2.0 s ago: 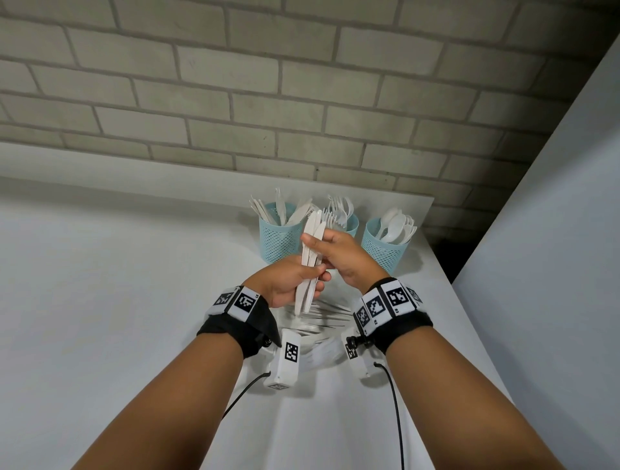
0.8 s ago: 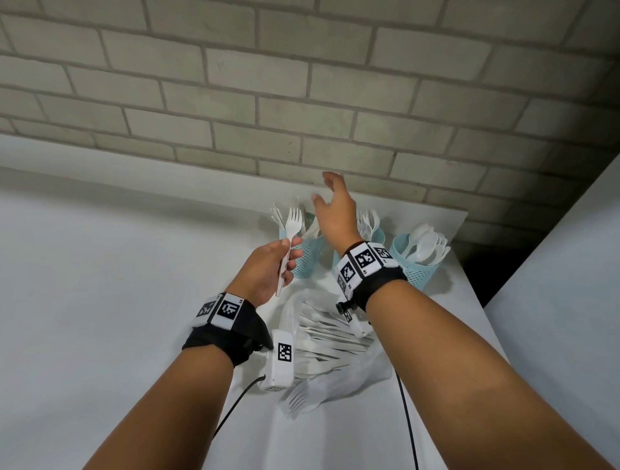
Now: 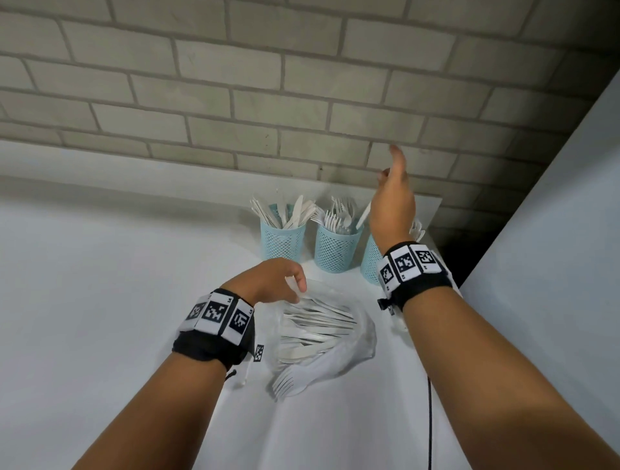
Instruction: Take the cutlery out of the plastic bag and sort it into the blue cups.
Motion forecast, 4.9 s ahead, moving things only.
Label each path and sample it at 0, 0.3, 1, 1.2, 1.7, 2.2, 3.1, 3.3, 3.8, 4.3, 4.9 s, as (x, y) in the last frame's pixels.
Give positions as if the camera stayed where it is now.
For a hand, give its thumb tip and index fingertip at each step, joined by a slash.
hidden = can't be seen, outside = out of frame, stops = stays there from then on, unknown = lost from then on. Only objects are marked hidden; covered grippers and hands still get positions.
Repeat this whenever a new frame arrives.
clear plastic bag of cutlery: (320, 337) (318, 335) (301, 334) (301, 335) (299, 336) (305, 333) (315, 334) stops
bunch of white plastic spoons: hidden hidden hidden hidden hidden (304, 293) (332, 272) (339, 249) (316, 252) (306, 256) (283, 248)
pair of white plastic knives: hidden hidden hidden hidden hidden hidden hidden hidden (331, 278) (327, 276) (315, 256)
left hand: (296, 300)/(304, 291) (270, 292)/(296, 280) (272, 296)/(296, 268) (272, 295)/(297, 272) (280, 292)/(300, 272) (272, 287)/(292, 270) (292, 276)/(295, 255) (321, 256)/(320, 245) (335, 266)/(342, 274) (322, 269)/(333, 267) (309, 253)/(309, 251)
right hand: (389, 179)/(396, 145) (350, 213)/(348, 204) (307, 334)/(304, 301) (297, 337)/(303, 299) (294, 325)/(301, 303) (313, 307)/(327, 311) (317, 270)/(315, 267) (330, 236)/(325, 235) (313, 239)/(300, 245) (319, 246)/(311, 249) (304, 233)/(326, 209)

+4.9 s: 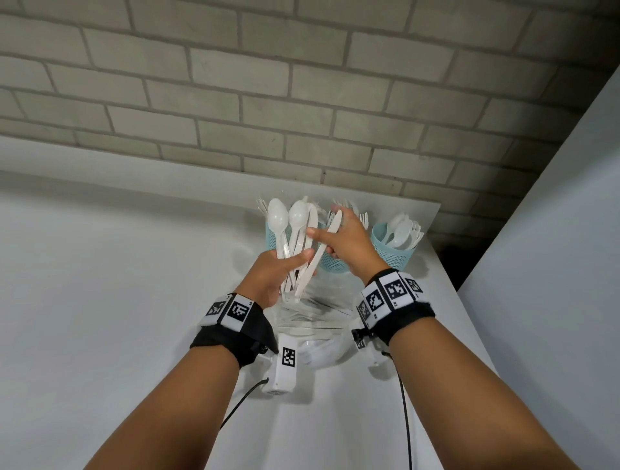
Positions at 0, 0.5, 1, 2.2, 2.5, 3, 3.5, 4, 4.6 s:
bunch of white plastic spoons: (288, 244) (255, 233) (268, 227) (312, 264) (335, 246) (343, 246) (338, 250) (405, 226) (408, 217)
pair of white plastic knives: (318, 254) (319, 181) hidden hidden hidden hidden hidden hidden hidden
left hand: (312, 250)/(312, 248) (275, 228)/(279, 233) (270, 215)/(287, 226) (316, 258)/(331, 262) (339, 248)/(346, 269) (323, 244)/(334, 266) (301, 249)/(302, 272) (309, 252)/(307, 259) (273, 301)/(293, 300)
right hand: (308, 231)/(329, 210) (325, 162)/(329, 160) (291, 192)/(299, 167) (329, 234)/(333, 212) (322, 226)/(346, 215) (347, 225)/(362, 207) (332, 227)/(370, 214) (419, 200)/(429, 203) (400, 206)/(427, 185)

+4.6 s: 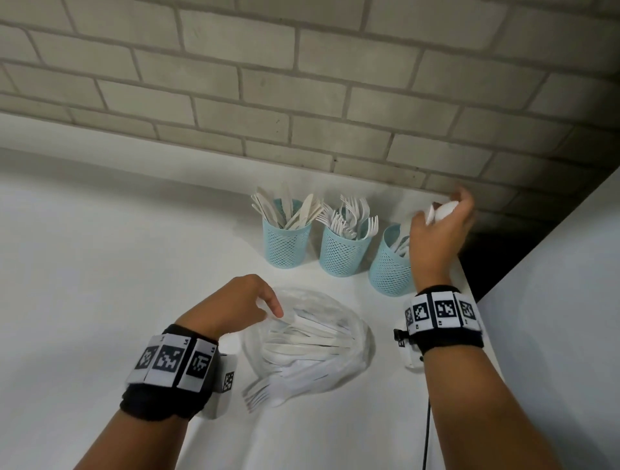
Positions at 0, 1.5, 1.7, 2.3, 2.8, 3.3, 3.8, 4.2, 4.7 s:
clear plastic bag of cutlery: (310, 344) (294, 331) (295, 334) (293, 344) (297, 348) (319, 354) stops
bunch of white plastic forks: hidden hidden hidden (288, 337) (296, 327) (321, 271) (323, 279) (322, 280) (318, 277)
white plastic spoon: hidden hidden hidden hidden hidden (338, 264) (330, 266) (323, 265) (329, 273)
left hand: (263, 313)/(284, 316) (246, 359)/(277, 297) (248, 368)/(270, 305) (265, 357)/(273, 305) (270, 359)/(275, 308) (331, 294)/(333, 308) (323, 282)/(344, 285) (326, 284)/(336, 285) (336, 281)/(341, 283)
right hand: (418, 210)/(453, 186) (289, 369)/(291, 335) (290, 370)/(296, 334) (297, 357)/(310, 353) (305, 342)/(317, 345) (319, 248)/(309, 250) (325, 247)/(304, 250) (323, 245)/(322, 239) (336, 245)/(343, 238)

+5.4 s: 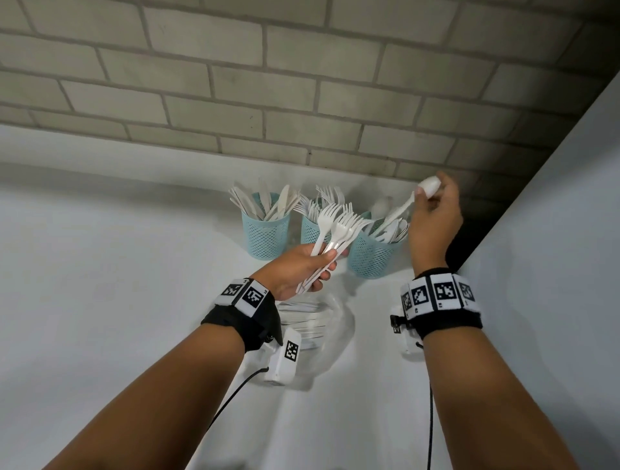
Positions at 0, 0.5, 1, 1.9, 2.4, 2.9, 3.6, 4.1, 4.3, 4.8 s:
clear plastic bag of cutlery: (315, 329) (315, 329) (315, 329) (295, 322) (289, 324) (286, 331) (283, 341) (287, 345) (289, 345) (299, 342)
bunch of white plastic forks: (327, 248) (318, 241) (331, 246) (364, 184) (338, 196) hidden hidden hidden hidden hidden
left hand: (337, 251)/(347, 253) (329, 244)/(336, 242) (344, 247)/(345, 265) (297, 299)/(288, 290) (257, 304)/(273, 288) (250, 314)/(272, 278) (260, 311)/(279, 276) (259, 313)/(280, 280) (258, 313)/(281, 280) (263, 309)/(289, 276)
right hand: (420, 187)/(436, 172) (350, 195)/(365, 180) (322, 222)/(340, 215) (362, 163)/(359, 165) (332, 183)/(351, 157) (285, 291)/(275, 294) (278, 327)/(279, 310) (277, 337)/(278, 310) (281, 333)/(284, 316) (293, 332)/(298, 320)

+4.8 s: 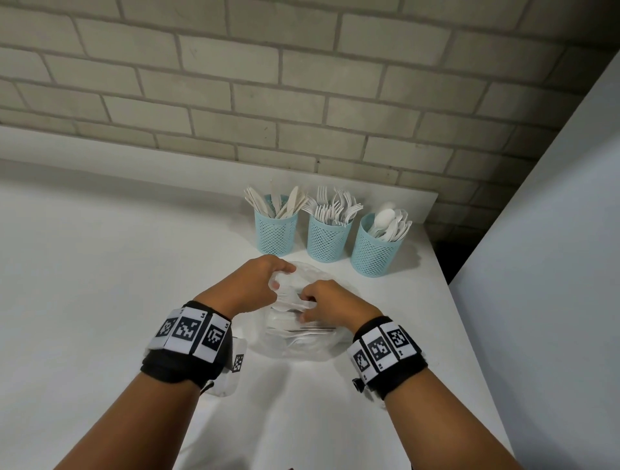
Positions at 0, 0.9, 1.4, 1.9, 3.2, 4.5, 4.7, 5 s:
pair of white plastic spoons: hidden (295, 285) (295, 286) (309, 266) (301, 243) (294, 253) stops
pair of white plastic knives: hidden hidden hidden hidden (313, 258) (352, 220) (337, 261) (319, 271)
small bunch of white plastic forks: hidden hidden hidden (324, 272) (324, 255) (311, 253) (310, 257) (295, 247)
left hand: (271, 294)/(295, 266) (268, 288)/(290, 265) (268, 287)/(290, 263) (281, 278)/(287, 252) (313, 246)/(331, 249) (316, 259)/(325, 261) (316, 256)/(326, 261) (308, 245)/(316, 260)
right hand: (298, 319)/(303, 309) (298, 306)/(306, 299) (300, 305)/(310, 298) (301, 270)/(295, 270) (321, 233)/(316, 226) (372, 182)/(374, 176) (320, 221)/(323, 216) (305, 235)/(312, 229)

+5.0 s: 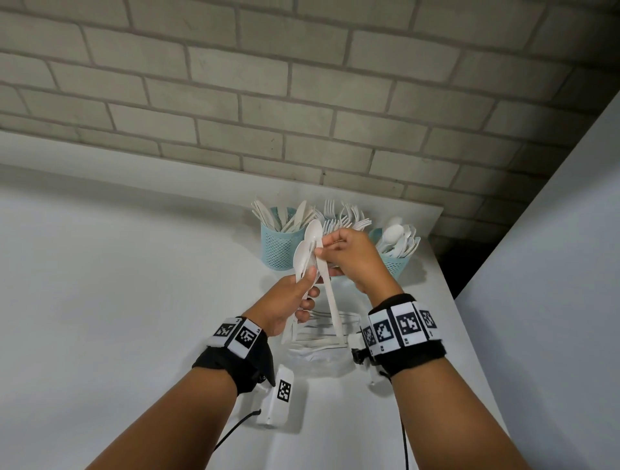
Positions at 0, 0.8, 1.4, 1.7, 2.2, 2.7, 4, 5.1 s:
pair of white plastic spoons: (304, 271) (254, 235) (241, 241) (242, 235) (270, 239) (300, 247) (302, 241) (313, 247)
pair of white plastic knives: (328, 289) (300, 183) (299, 197) (289, 213) hidden hidden hidden hidden
small bunch of white plastic forks: (304, 263) (264, 236) (256, 239) (259, 236) (283, 239) (313, 254) (334, 224) hidden
left hand: (317, 262)/(325, 277) (274, 235)/(281, 240) (254, 233)/(269, 236) (259, 234)/(274, 230) (283, 232)/(303, 238) (311, 240)/(325, 262) (306, 238)/(320, 244) (306, 222)/(333, 258)
right hand: (314, 251)/(322, 245) (323, 145)/(318, 149) (315, 161)/(314, 169) (291, 202)/(295, 192) (294, 210)/(292, 195) (316, 234)/(319, 231) (337, 213)/(332, 216) (311, 227)/(304, 216)

